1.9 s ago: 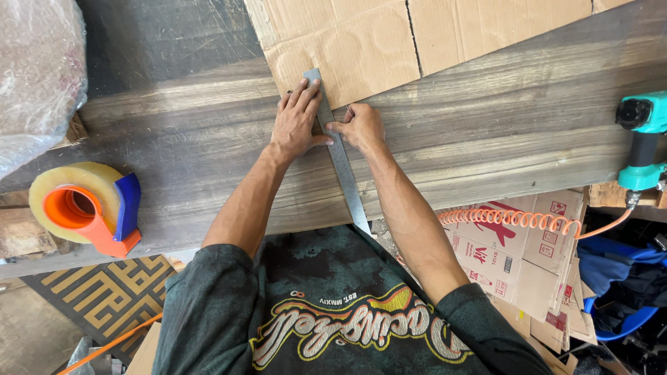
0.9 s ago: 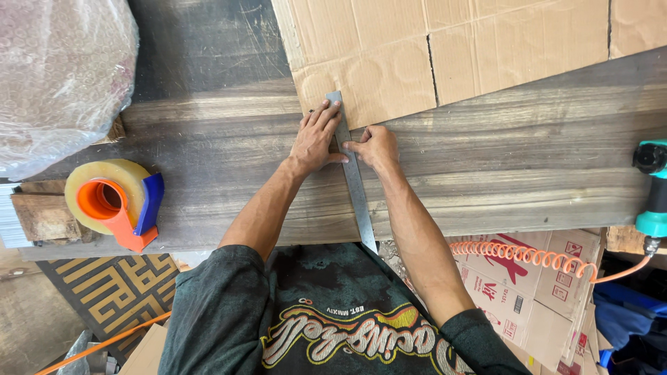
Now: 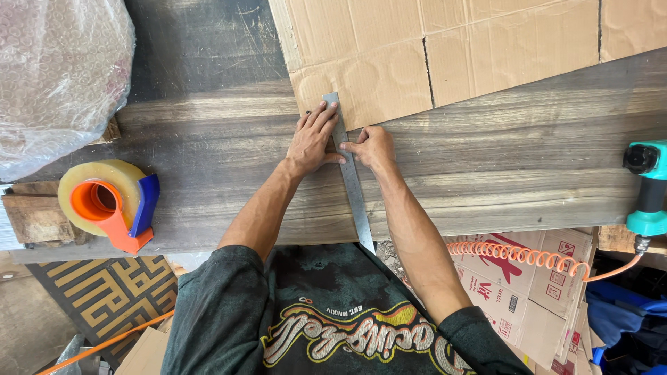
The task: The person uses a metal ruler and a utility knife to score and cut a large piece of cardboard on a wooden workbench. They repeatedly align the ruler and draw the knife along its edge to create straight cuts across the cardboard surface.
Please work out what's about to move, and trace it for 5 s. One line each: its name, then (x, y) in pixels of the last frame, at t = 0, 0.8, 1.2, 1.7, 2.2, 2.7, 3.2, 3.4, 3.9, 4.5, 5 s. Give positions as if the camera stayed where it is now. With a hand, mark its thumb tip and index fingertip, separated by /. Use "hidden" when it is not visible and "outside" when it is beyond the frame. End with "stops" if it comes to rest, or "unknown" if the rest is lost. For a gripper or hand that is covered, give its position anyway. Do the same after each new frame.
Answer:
right hand: (343, 147)/(357, 146) (343, 148)/(357, 148) (343, 147)/(357, 146) (343, 147)/(357, 147) (344, 147)/(358, 147) (344, 147)/(359, 147) (343, 147)/(359, 148) (343, 146)/(359, 147) (344, 143)/(359, 144) (364, 144)/(368, 131) (372, 119)/(371, 118)

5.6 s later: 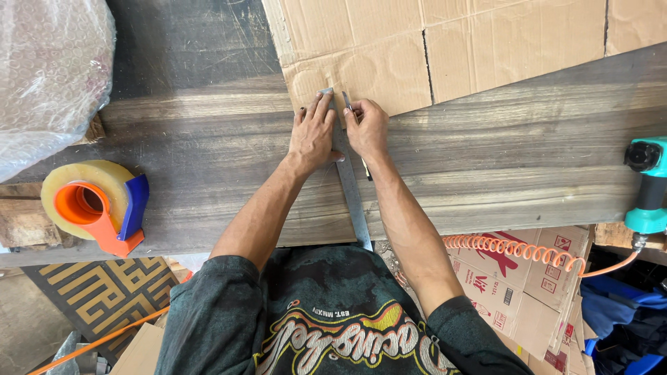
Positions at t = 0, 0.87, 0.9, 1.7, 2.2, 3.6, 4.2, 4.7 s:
long metal ruler: (348, 180) (347, 179) (347, 179) (347, 179) (346, 180) (345, 171) stops
yellow and black utility knife: (357, 136) (351, 136) (351, 136) hidden hidden (394, 76) (389, 63) (389, 64)
left hand: (340, 163)/(331, 120) (339, 163)/(331, 119) (339, 163)/(331, 119) (339, 163)/(330, 117) (338, 162)/(330, 116) (340, 156)/(331, 106) (338, 149)/(331, 101) (344, 153)/(331, 100)
right hand: (346, 109)/(348, 108) (336, 103)/(335, 103) (335, 103)/(335, 103) (333, 102)/(334, 100) (335, 99)/(335, 99) (345, 77)/(340, 75) (341, 84)/(339, 84) (341, 84)/(340, 85)

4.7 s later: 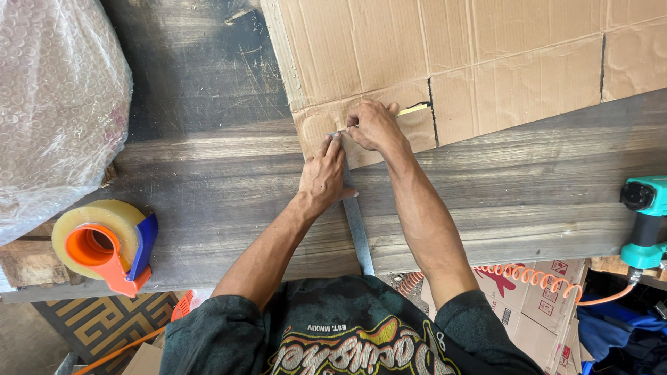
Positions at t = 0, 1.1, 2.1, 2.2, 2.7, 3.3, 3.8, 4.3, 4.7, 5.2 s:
long metal ruler: (353, 210) (352, 210) (350, 212) (349, 214) (354, 228) (462, 257) (511, 129) (499, 105) (498, 102) (500, 111)
yellow and black utility knife: (398, 114) (398, 115) (363, 144) (359, 159) (347, 182) (394, 191) (403, 132) (394, 158) (401, 156) (399, 159)
left hand: (354, 197)/(342, 146) (351, 200)/(341, 149) (337, 215)/(340, 152) (337, 213)/(339, 152) (335, 220)/(334, 159) (358, 203)/(322, 156) (351, 169)/(319, 153) (326, 159)/(309, 151) (323, 153)/(308, 146) (322, 152)/(309, 148)
right hand: (352, 130)/(351, 131) (351, 131)/(349, 132) (351, 153)/(358, 151) (341, 170)/(356, 169) (339, 181)/(341, 190) (337, 170)/(342, 173) (344, 156)/(356, 148) (342, 144)/(356, 136) (342, 151)/(344, 136) (340, 151)/(343, 137)

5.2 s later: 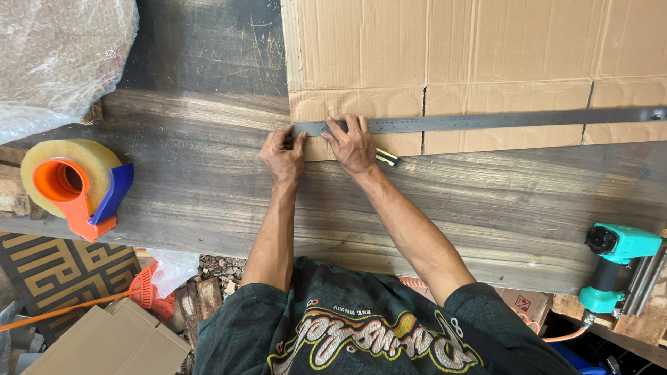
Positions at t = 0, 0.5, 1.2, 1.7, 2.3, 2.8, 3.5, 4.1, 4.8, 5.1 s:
long metal ruler: (479, 122) (476, 120) (475, 117) (476, 116) (476, 114) (474, 113) (471, 111) stops
yellow and black utility knife: (378, 153) (380, 154) (386, 153) (388, 153) (398, 148) (397, 148) (396, 149) (395, 148) (389, 135) (345, 115)
left hand: (305, 132)/(293, 125) (308, 132)/(289, 123) (314, 132)/(301, 125) (314, 132)/(301, 124) (313, 132)/(302, 124) (314, 130)/(301, 123) (314, 129)/(301, 123) (314, 130)/(301, 123) (331, 148)/(307, 126) (332, 147)/(308, 125)
right hand: (322, 133)/(328, 121) (324, 132)/(331, 121) (334, 131)/(339, 121) (335, 131)/(338, 121) (347, 131)/(347, 121) (345, 131)/(345, 120) (345, 129)/(345, 119) (344, 128)/(344, 119) (336, 119)/(333, 112) (324, 111)/(315, 104)

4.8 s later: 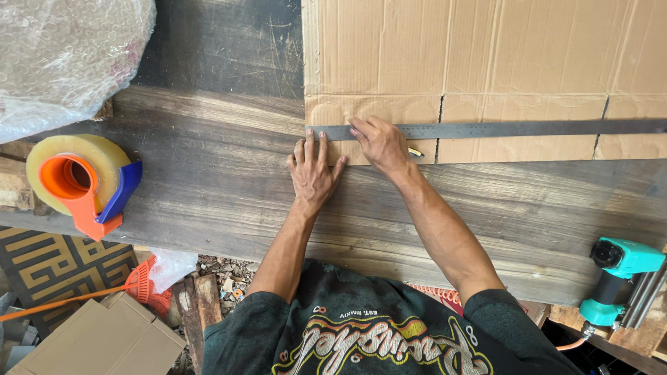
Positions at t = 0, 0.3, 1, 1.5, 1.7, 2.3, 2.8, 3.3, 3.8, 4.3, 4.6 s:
yellow and black utility knife: (406, 149) (362, 127) (373, 125) (373, 126) (377, 124) (388, 120) (401, 119) (397, 120) (397, 121) (402, 119) (404, 121)
left hand: (346, 159)/(323, 136) (347, 158)/(323, 135) (346, 160)/(324, 135) (346, 162)/(324, 137) (347, 162)/(323, 136) (346, 158)/(324, 135) (344, 157)/(325, 134) (365, 170)/(334, 133) (370, 182)/(340, 136) stops
right hand: (354, 131)/(350, 123) (342, 122)/(333, 114) (321, 129)/(327, 129) (321, 130)/(325, 131) (328, 125)/(332, 129) (341, 125)/(343, 128) (350, 127)/(351, 126) (349, 126)/(350, 127) (349, 127)/(350, 128) (354, 127)/(354, 127) (355, 128)/(357, 127)

